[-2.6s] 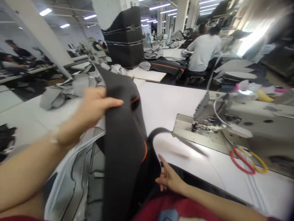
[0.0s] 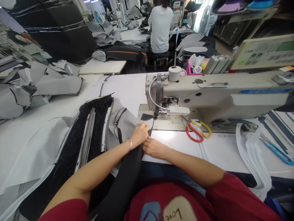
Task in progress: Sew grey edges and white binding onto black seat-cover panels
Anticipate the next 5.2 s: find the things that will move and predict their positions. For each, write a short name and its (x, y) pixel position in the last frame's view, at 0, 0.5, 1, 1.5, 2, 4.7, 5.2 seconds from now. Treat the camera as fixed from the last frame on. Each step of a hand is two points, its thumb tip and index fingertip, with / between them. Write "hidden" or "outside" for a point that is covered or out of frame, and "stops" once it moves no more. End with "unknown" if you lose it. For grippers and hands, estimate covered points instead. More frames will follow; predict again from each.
black and grey seat cover: (94, 138) (97, 136) (98, 135) (102, 136) (103, 135) (75, 150) (86, 145)
long black strip with grey backing: (126, 175) (131, 176) (132, 176) (140, 171) (139, 172) (142, 157) (142, 172)
left hand: (146, 131)/(149, 131) (148, 131)/(150, 131) (148, 131)/(150, 129) (154, 128)/(154, 128) (155, 129)/(155, 128) outside/(3, 149) unknown
right hand: (144, 149)/(143, 147) (147, 148)/(146, 147) (148, 148)/(146, 147) (153, 145)/(153, 145) (155, 144)/(153, 144) (150, 149)/(145, 144) (147, 153)/(146, 152)

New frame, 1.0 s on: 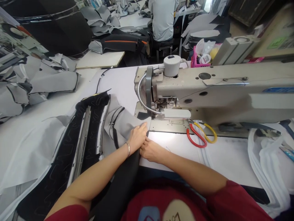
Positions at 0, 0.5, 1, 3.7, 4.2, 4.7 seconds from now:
black and grey seat cover: (91, 136) (95, 137) (95, 137) (67, 152) (78, 147) (89, 142)
long black strip with grey backing: (124, 181) (133, 177) (132, 178) (136, 161) (136, 177) (134, 180)
left hand: (144, 132)/(147, 130) (150, 129)/(151, 129) (151, 130)/(152, 129) outside unknown
right hand: (143, 151)/(142, 150) (148, 148)/(148, 148) (151, 147)/(149, 147) (145, 153)/(140, 147) (142, 158)/(141, 156) (143, 164)/(142, 164)

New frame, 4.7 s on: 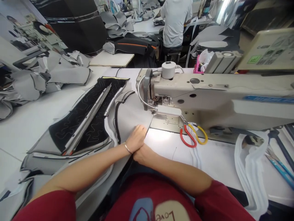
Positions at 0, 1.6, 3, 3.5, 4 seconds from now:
black and grey seat cover: (92, 129) (101, 122) (107, 115) (107, 116) (108, 117)
long black strip with grey backing: (126, 169) (131, 165) (124, 166) (129, 161) (137, 150)
left hand: (141, 136)/(146, 135) (147, 129)/(148, 130) (145, 130)/(149, 128) (148, 125)/(151, 125) (151, 119)/(152, 123)
right hand: (136, 155)/(135, 156) (137, 152)/(135, 155) (133, 150)/(133, 152) (139, 145)/(138, 147) (144, 136)/(144, 137)

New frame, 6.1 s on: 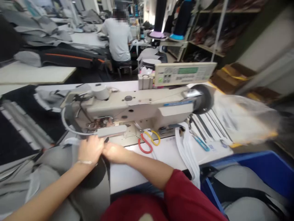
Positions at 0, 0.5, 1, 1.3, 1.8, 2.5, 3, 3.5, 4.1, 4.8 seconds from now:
black and grey seat cover: (39, 141) (27, 156) (34, 151) (35, 149) (40, 145) (39, 140) stops
long black strip with grey backing: (96, 175) (98, 160) (93, 182) (99, 180) (107, 167) (92, 173) (88, 179) (90, 176) stops
left hand: (99, 141)/(101, 142) (90, 143)/(90, 146) (93, 147)/(100, 140) (98, 148)/(100, 145) unknown

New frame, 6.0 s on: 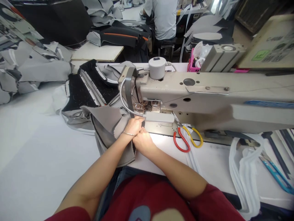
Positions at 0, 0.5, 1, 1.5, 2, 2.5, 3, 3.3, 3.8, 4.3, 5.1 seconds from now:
black and grey seat cover: (99, 106) (99, 103) (99, 103) (99, 101) (101, 96) (88, 91) (83, 105) (84, 102) (91, 98) (93, 95) (92, 90)
long black strip with grey backing: (133, 144) (134, 143) (123, 155) (123, 152) (128, 139) (119, 135) (107, 163) (101, 157) (110, 152) (110, 152) (122, 135)
left hand: (141, 122)/(144, 120) (141, 119)/(143, 119) (140, 132)/(139, 134) (140, 130)/(142, 131) (142, 121)/(142, 122) (123, 85)/(120, 82) (87, 171)/(73, 178) (120, 150)/(121, 146) (136, 134)/(141, 131) (137, 134)/(136, 136) (142, 119)/(141, 122)
right hand: (134, 138)/(132, 134) (137, 134)/(135, 133) (133, 146)/(133, 148) (135, 143)/(135, 141) (140, 131)/(140, 131) (133, 139)/(138, 138) (135, 146)/(129, 145) (130, 146)/(129, 142) (132, 145)/(131, 141) (132, 143)/(130, 140) (139, 127)/(138, 127)

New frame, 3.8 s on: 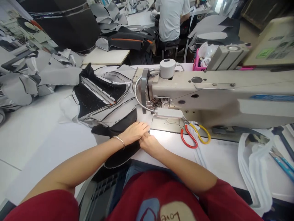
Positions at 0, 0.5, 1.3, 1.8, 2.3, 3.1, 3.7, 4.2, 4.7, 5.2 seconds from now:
black and grey seat cover: (106, 98) (107, 95) (105, 91) (103, 93) (100, 95) (103, 94) (108, 91) stops
long black strip with grey backing: (122, 147) (121, 147) (131, 133) (123, 123) (125, 120) (122, 118) (129, 125) (124, 120) (124, 120) (128, 123)
left hand: (145, 131)/(150, 129) (146, 132)/(145, 134) (150, 118)/(149, 120) (151, 128)/(149, 121) (145, 119)/(147, 117) (143, 121)/(141, 122) (146, 115)/(143, 118) (149, 118)/(149, 119) (150, 119)/(150, 120) (143, 107)/(143, 110)
right hand: (141, 142)/(140, 139) (141, 140)/(139, 138) (147, 125)/(145, 125) (154, 120)/(150, 119) (150, 119)/(151, 121) (149, 126)/(149, 127) (148, 130)/(148, 124) (148, 127)/(148, 125) (147, 128)/(147, 126) (144, 129)/(144, 125)

